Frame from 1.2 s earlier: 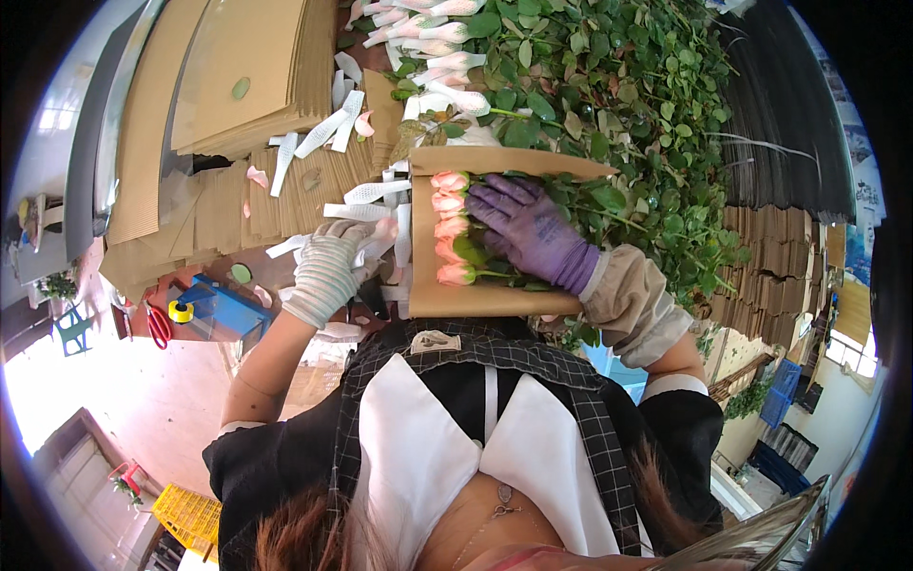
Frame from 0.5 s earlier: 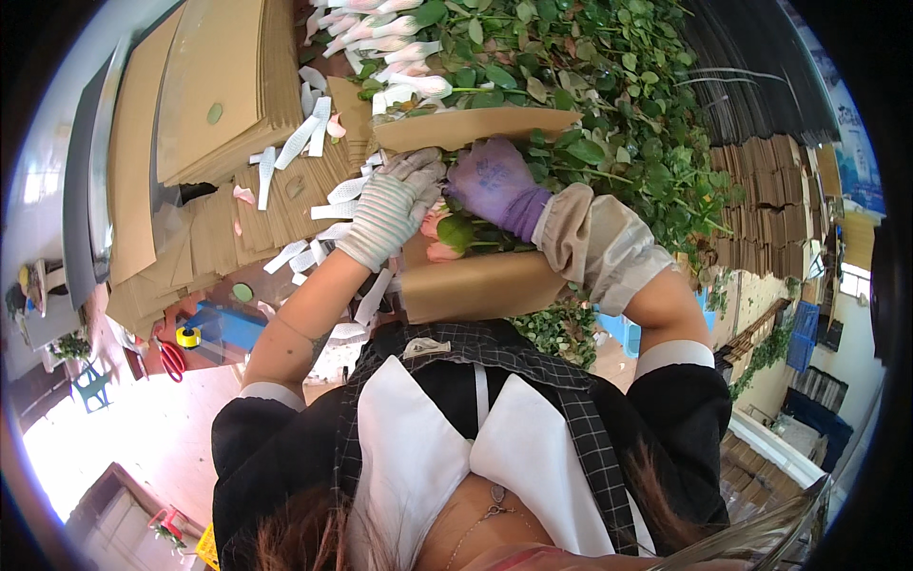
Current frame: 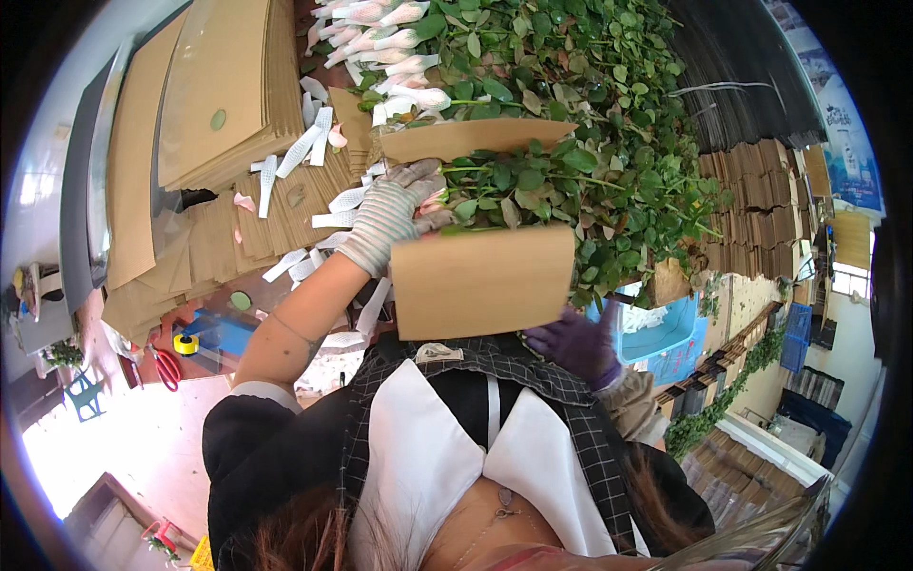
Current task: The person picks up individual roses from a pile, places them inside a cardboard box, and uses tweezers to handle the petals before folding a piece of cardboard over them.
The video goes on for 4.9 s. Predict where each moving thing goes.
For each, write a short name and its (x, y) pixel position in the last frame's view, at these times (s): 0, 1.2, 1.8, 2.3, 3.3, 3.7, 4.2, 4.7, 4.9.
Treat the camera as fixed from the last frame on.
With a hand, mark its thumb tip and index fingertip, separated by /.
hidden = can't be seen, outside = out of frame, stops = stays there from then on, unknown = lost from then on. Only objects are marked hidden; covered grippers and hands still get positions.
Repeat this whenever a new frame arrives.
large folded cardboard wrapper: (482, 243) (466, 196) (469, 209) (480, 212) (468, 211) (475, 211) (477, 202) (473, 212) (476, 211)
small cardboard divider: hidden (144, 285) (125, 313) (455, 216) (449, 221) (453, 222) (455, 216) (453, 225) (449, 224)
leafy rose with white net sleeve: hidden hidden hidden hidden hidden outside hidden (476, 134) (476, 134)
left hand: (443, 218)/(436, 181) (186, 219)/(158, 210) (169, 263)/(167, 269) (440, 196)/(431, 200) (451, 246)/(449, 209) (447, 239)/(454, 219) (451, 233)/(457, 207) (447, 244)/(452, 212) (447, 235)/(454, 217)
right hand: (617, 299)/(549, 303) (470, 244)/(455, 181) (476, 252)/(455, 190) (485, 222)/(472, 176) (491, 113)/(477, 92) outside unknown

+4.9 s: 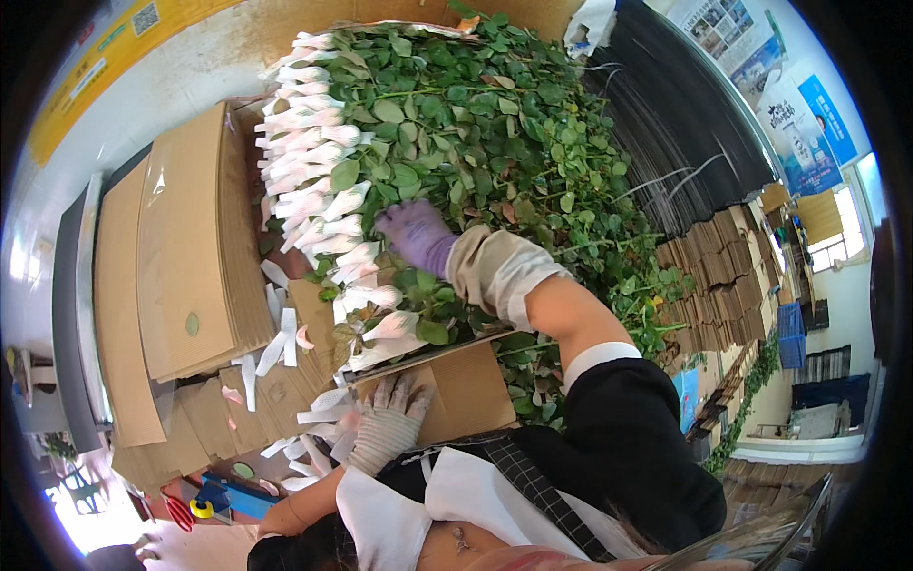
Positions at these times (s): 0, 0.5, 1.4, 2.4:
pair of roses with white net sleeves: (399, 224) (422, 212) (548, 213) (616, 177)
left hand: (419, 414)/(424, 394) (425, 427)/(422, 389) (435, 440)/(423, 391) (423, 433)/(418, 393)
right hand: (396, 231)/(388, 222) (457, 216)/(436, 205) (524, 240)/(531, 201) (658, 192)/(645, 144)

